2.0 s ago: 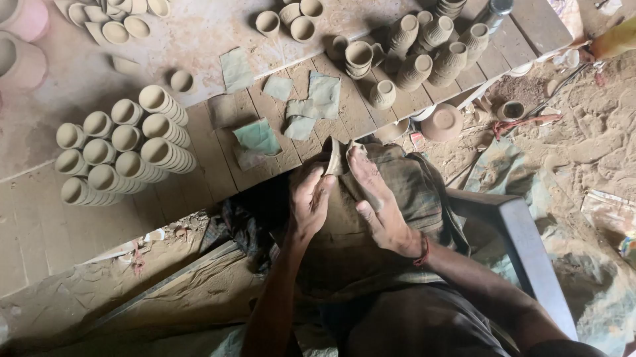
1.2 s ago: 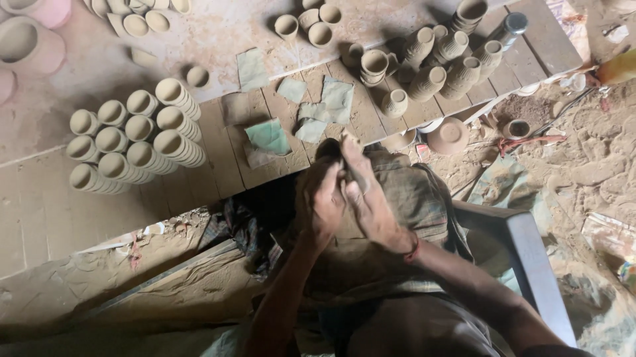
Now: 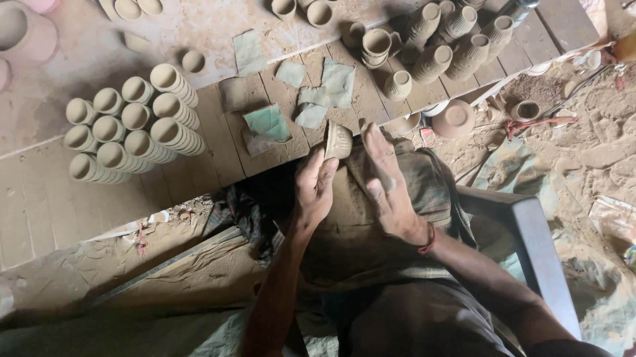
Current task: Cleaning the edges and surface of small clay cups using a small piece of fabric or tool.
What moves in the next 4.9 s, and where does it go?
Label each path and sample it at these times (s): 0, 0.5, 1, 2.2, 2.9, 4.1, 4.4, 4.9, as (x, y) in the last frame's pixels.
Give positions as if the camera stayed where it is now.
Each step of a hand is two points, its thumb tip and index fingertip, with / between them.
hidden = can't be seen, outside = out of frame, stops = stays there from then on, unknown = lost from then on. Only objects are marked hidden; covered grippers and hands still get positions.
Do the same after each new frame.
small patterned clay cup: (337, 141) (316, 139) (326, 135) (339, 150) (353, 161) stops
grey-green sanding cloth: (370, 154) (343, 142) (347, 128) (355, 166) (359, 175) (369, 187) (368, 191) (371, 183)
left hand: (335, 161)/(334, 149) (337, 159)/(331, 137) (344, 162)/(335, 140) (342, 169)/(342, 155) (356, 176)/(356, 157) (358, 183)/(360, 163) (354, 180)/(358, 164) (352, 187)/(358, 169)
right hand: (371, 182)/(369, 134) (332, 188)/(332, 142) (340, 166)/(339, 120) (356, 147)/(349, 119) (365, 142)/(360, 140) (368, 157)/(363, 142) (366, 172)/(364, 147) (368, 146)/(360, 147)

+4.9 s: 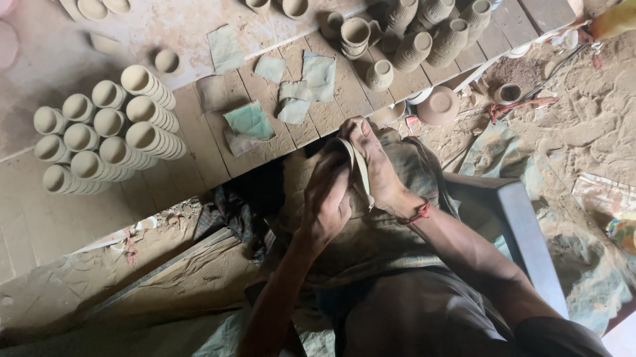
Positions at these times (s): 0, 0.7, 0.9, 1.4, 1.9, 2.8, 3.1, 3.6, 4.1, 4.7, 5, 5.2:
small patterned clay cup: (343, 154) (342, 148) (336, 147) (340, 146) (341, 154) (331, 146) (330, 146) (319, 143) (318, 136) (307, 140) (313, 148) (317, 161)
grey-green sanding cloth: (361, 171) (351, 179) (354, 174) (347, 180) (359, 176) (343, 159) (340, 159) (336, 158) (346, 155) (329, 153) (346, 148) (343, 158)
left hand: (342, 176)/(347, 157) (340, 167)/(344, 147) (346, 170)/(346, 149) (336, 167)/(341, 150) (346, 175)/(347, 159) (331, 166)/(335, 150) (330, 167)/(334, 150) (319, 158)/(319, 145) (313, 155)/(315, 142) (312, 162)/(311, 146) (329, 162)/(326, 168) (327, 167)/(328, 157)
right hand: (356, 133)/(348, 135) (352, 156)/(346, 129) (354, 140)/(343, 126) (344, 165)/(340, 133) (352, 127)/(342, 133) (338, 118)/(357, 104) (332, 121)/(349, 122) (334, 199)/(331, 117) (352, 166)/(349, 124) (327, 179)/(321, 131) (342, 162)/(331, 120) (334, 180)/(329, 139)

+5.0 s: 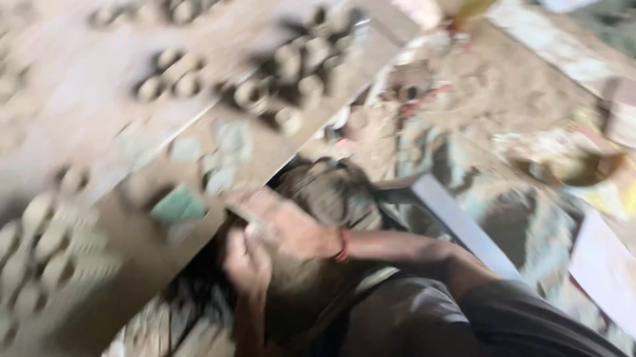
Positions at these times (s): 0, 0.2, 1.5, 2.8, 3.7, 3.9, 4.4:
small patterned clay cup: (233, 224) (237, 236) (226, 242) (236, 219) (229, 217) (234, 221) (228, 222)
left hand: (252, 229)/(255, 235) (248, 238)/(248, 227) (256, 250)/(234, 232) (246, 236)/(235, 218) (244, 231)/(236, 221) (256, 231)/(251, 233) (249, 234)/(246, 226)
right hand: (250, 231)/(225, 200) (250, 249)/(232, 215) (257, 259)/(230, 226) (250, 263)/(231, 221) (264, 253)/(241, 221) (235, 240)/(214, 197) (245, 241)/(222, 202)

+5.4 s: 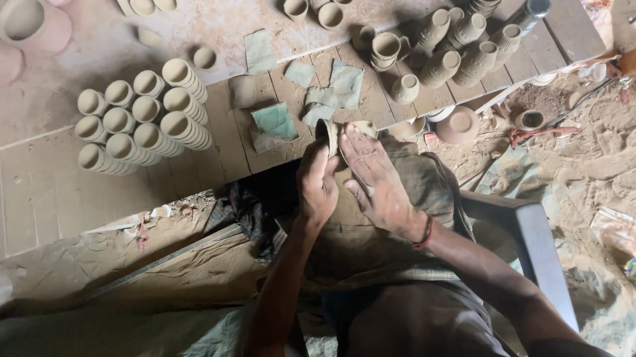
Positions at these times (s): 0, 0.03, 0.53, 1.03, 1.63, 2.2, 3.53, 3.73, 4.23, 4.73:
small patterned clay cup: (328, 137) (327, 138) (312, 136) (338, 137) (333, 137) (324, 138) (327, 152) (330, 151) (331, 148) (349, 143)
grey-green sanding cloth: (357, 142) (354, 140) (339, 142) (354, 128) (355, 156) (358, 139) (351, 151) (353, 169) (356, 153) (372, 135)
left hand: (333, 156)/(334, 141) (333, 157)/(335, 139) (325, 157)/(324, 136) (339, 164)/(343, 148) (330, 157)/(330, 144) (329, 160)/(332, 144) (323, 182)/(325, 179) (336, 158)/(333, 149) (341, 161)/(344, 147) (346, 165)/(347, 152)
right hand: (346, 179)/(346, 133) (342, 177)/(342, 131) (336, 176)/(333, 132) (349, 139)/(341, 105) (361, 179)/(358, 136) (353, 170)/(346, 130) (339, 165)/(338, 128) (345, 182)/(340, 139) (353, 169)/(350, 128) (369, 131)/(346, 109)

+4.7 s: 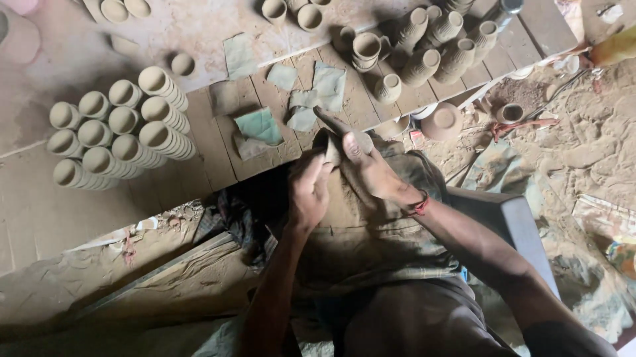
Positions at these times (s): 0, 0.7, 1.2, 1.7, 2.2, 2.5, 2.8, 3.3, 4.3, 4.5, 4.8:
small patterned clay cup: (328, 147) (319, 137) (324, 144) (313, 140) (313, 136) (307, 134) (298, 134) (295, 133) (309, 141) (308, 141) (322, 145)
grey-green sanding cloth: (349, 139) (359, 156) (348, 144) (337, 136) (354, 135) (342, 149) (321, 142) (319, 137) (357, 143) (358, 147) (347, 137)
left hand: (326, 169)/(326, 156) (315, 161)/(315, 147) (328, 170)/(331, 158) (322, 164)/(324, 149) (309, 156)/(309, 144) (309, 153)/(307, 141) (306, 157)/(302, 142) (301, 168)/(300, 140) (292, 159)/(309, 143) (293, 159)/(307, 145) (320, 164)/(323, 147)
right hand: (345, 136)/(322, 113) (351, 180)/(349, 130) (336, 161)/(329, 110) (328, 180)/(323, 129) (356, 142)/(349, 117) (335, 184)/(332, 139) (316, 188)/(308, 140) (319, 176)/(306, 125) (370, 145)/(355, 132) (365, 157)/(354, 134) (344, 171)/(340, 121)

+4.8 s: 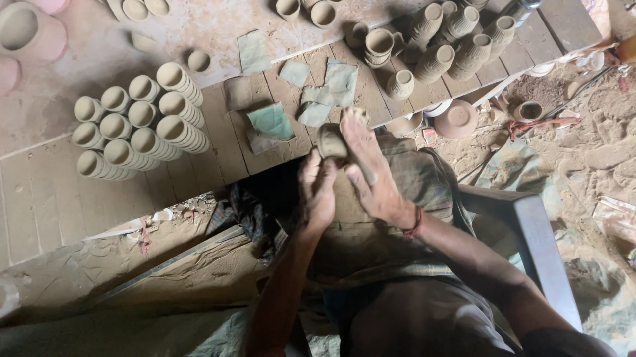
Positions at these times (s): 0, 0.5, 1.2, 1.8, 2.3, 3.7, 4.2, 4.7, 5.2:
small patterned clay cup: (332, 142) (356, 146) (338, 140) (335, 141) (346, 152) (552, 268) (607, 283) (357, 147) (347, 154)
grey-green sanding cloth: (356, 134) (375, 122) (369, 137) (373, 142) (370, 143) (366, 150) (388, 141) (380, 145) (377, 148)
left hand: (329, 161)/(332, 144) (353, 163)/(351, 160) (333, 155)/(338, 142) (335, 157)/(332, 146) (355, 166)/(347, 155) (521, 212)/(531, 206) (545, 223)/(558, 218) (346, 168)/(346, 161) (342, 169)/(344, 153)
right hand: (352, 168)/(349, 118) (380, 123)/(361, 134) (390, 133)/(364, 125) (385, 139)/(370, 129) (366, 152)/(356, 123) (375, 149)/(368, 137) (401, 140)/(393, 127) (392, 145)/(378, 134) (380, 153)/(369, 131)

